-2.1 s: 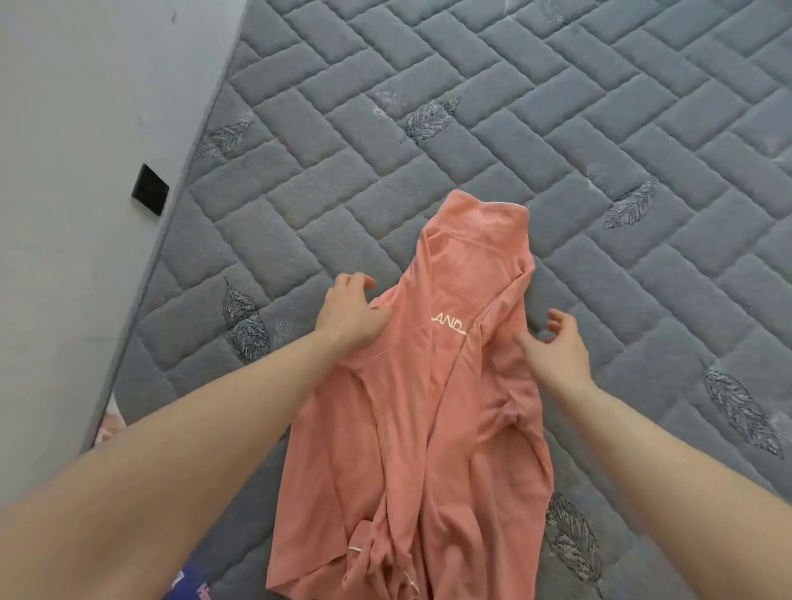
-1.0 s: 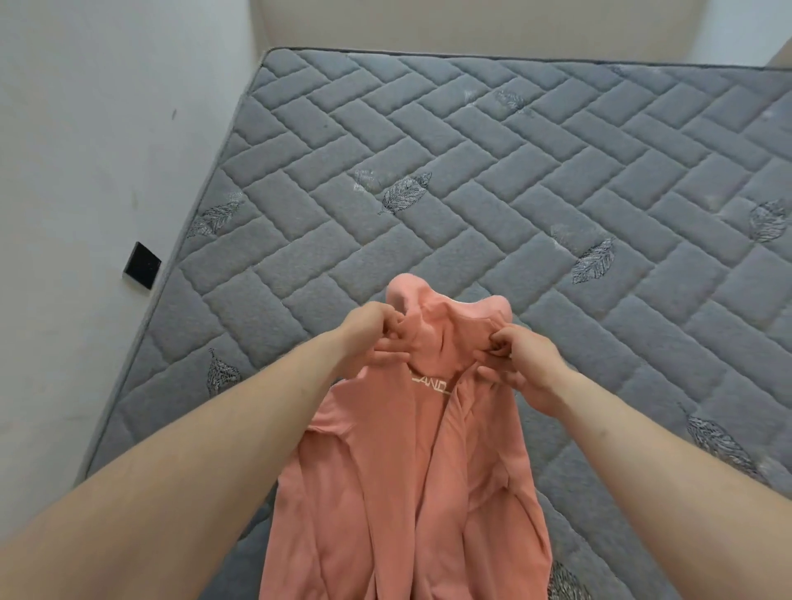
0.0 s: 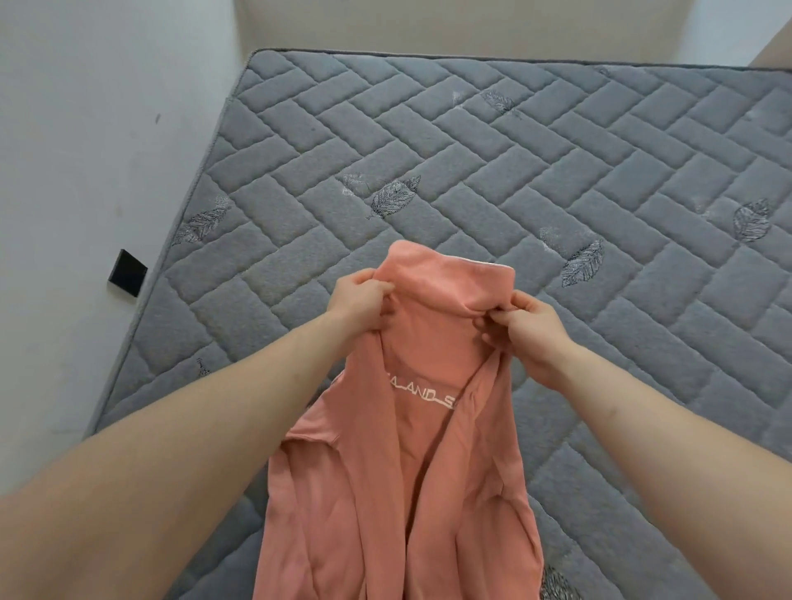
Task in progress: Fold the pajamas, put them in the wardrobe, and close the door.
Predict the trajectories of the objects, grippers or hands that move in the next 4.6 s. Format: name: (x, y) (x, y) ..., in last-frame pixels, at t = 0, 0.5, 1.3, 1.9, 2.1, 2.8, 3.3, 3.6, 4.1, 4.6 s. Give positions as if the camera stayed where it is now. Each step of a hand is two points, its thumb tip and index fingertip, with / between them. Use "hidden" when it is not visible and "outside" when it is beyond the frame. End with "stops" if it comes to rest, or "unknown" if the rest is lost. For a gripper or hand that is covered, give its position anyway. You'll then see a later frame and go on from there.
pink pajama top: (415, 439) (400, 542) (393, 559) (394, 558) (397, 562) (397, 550) (397, 551) (395, 560) (400, 554) (402, 562)
left hand: (387, 292)/(389, 291) (334, 479)/(363, 474) (343, 488)/(337, 487) (352, 517)/(361, 506) (343, 525)/(345, 507) (354, 456)/(309, 422) (339, 436)/(342, 436) (329, 454)/(304, 449) outside outside
right hand: (488, 317)/(483, 304) (494, 493)/(468, 486) (427, 586)/(404, 517) (417, 592)/(412, 529) (428, 547)/(464, 528) (452, 499)/(497, 493) (459, 474)/(468, 478) (458, 496)/(492, 494) outside outside

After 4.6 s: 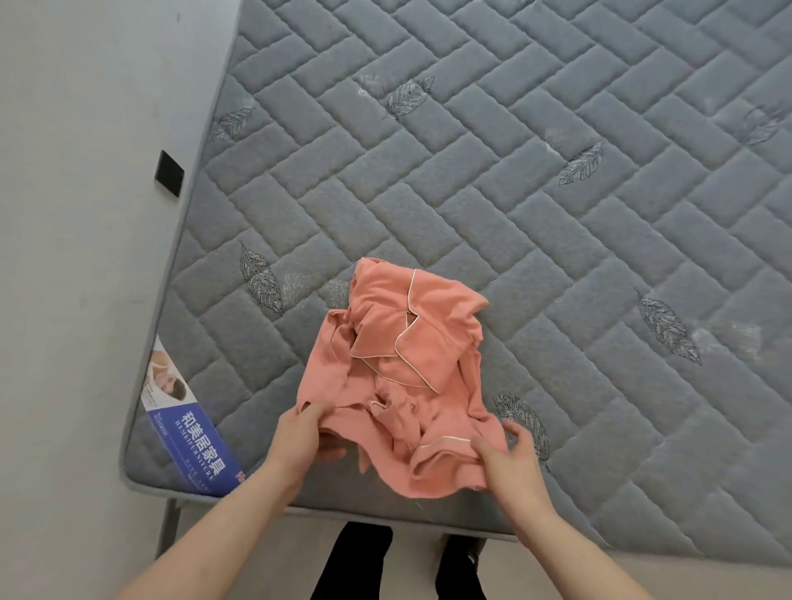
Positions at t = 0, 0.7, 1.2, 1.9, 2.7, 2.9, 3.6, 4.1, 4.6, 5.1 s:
pink pajama top: (402, 377) (418, 321) (421, 306) (421, 317) (414, 338) (413, 340) (469, 424) outside hidden hidden
left hand: (326, 409)/(337, 418) (381, 284)/(379, 273) (420, 315)/(414, 320) (392, 282)/(378, 264) (398, 318)/(351, 295) (400, 334)/(357, 293) (413, 390)/(401, 311) unknown
right hand: (471, 443)/(493, 427) (468, 295)/(503, 282) (456, 330)/(478, 303) (457, 316)/(490, 291) (435, 325)/(487, 300) (434, 331)/(470, 303) (552, 413)/(593, 371) outside unknown

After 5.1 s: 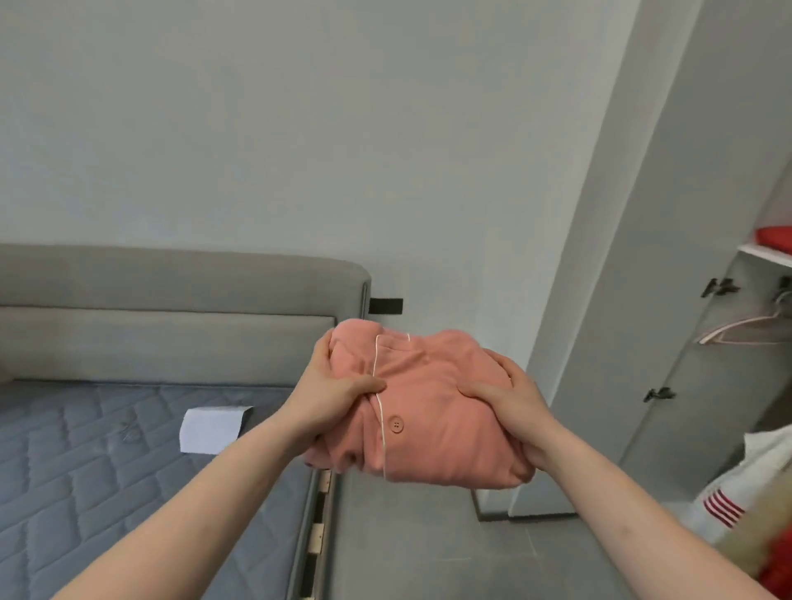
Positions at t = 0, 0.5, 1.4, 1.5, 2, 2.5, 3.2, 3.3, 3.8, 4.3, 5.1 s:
pink pajama top: (418, 408) (547, 346) (765, 253) outside outside outside outside outside outside outside outside
left hand: (385, 383)/(353, 332) (518, 310)/(497, 268) (736, 220)/(711, 187) (770, 214)/(746, 183) outside outside outside outside outside outside outside
right hand: (458, 384)/(475, 350) (596, 333)/(626, 310) outside outside outside outside outside outside outside outside outside

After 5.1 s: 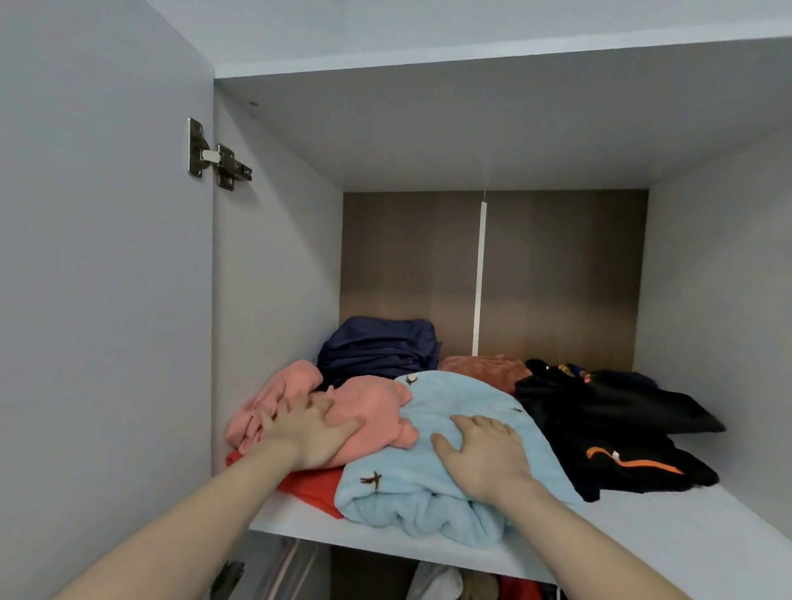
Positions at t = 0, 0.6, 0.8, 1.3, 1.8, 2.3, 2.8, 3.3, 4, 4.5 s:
plain white wardrobe door: (105, 309) (105, 309) (105, 309) (105, 309) (105, 309) (105, 309) (105, 309) outside outside (314, 570)
left hand: (360, 413)/(333, 393) (371, 418)/(338, 396) (427, 421)/(415, 386) (509, 502)/(489, 427) outside/(354, 545) unknown
right hand: (436, 431)/(451, 416) (556, 429)/(562, 403) (574, 471)/(569, 429) (559, 428)/(544, 396) (502, 482)/(498, 447) unknown

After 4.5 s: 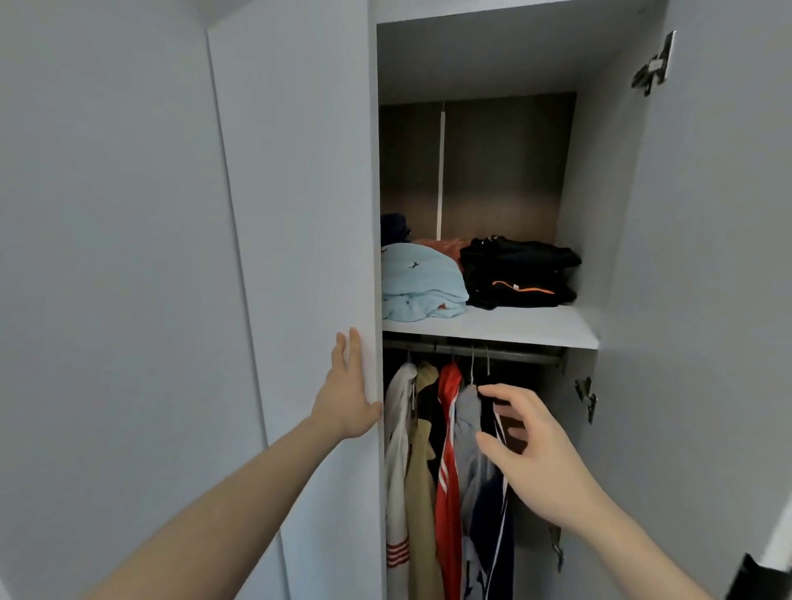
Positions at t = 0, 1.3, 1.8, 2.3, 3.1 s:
plain white wardrobe door: (312, 309) (337, 331) stops
white wardrobe door with black handle: (699, 322) (699, 322) (681, 315) (542, 295) (489, 261)
left hand: (384, 401)/(350, 327) (414, 428)/(426, 352) (415, 558)/(433, 453) (395, 473)/(402, 399) (344, 454)/(344, 396)
right hand: (481, 433)/(478, 389) (656, 455)/(670, 396) (720, 493)/outside (498, 428)/(512, 360) (452, 387)/(448, 331)

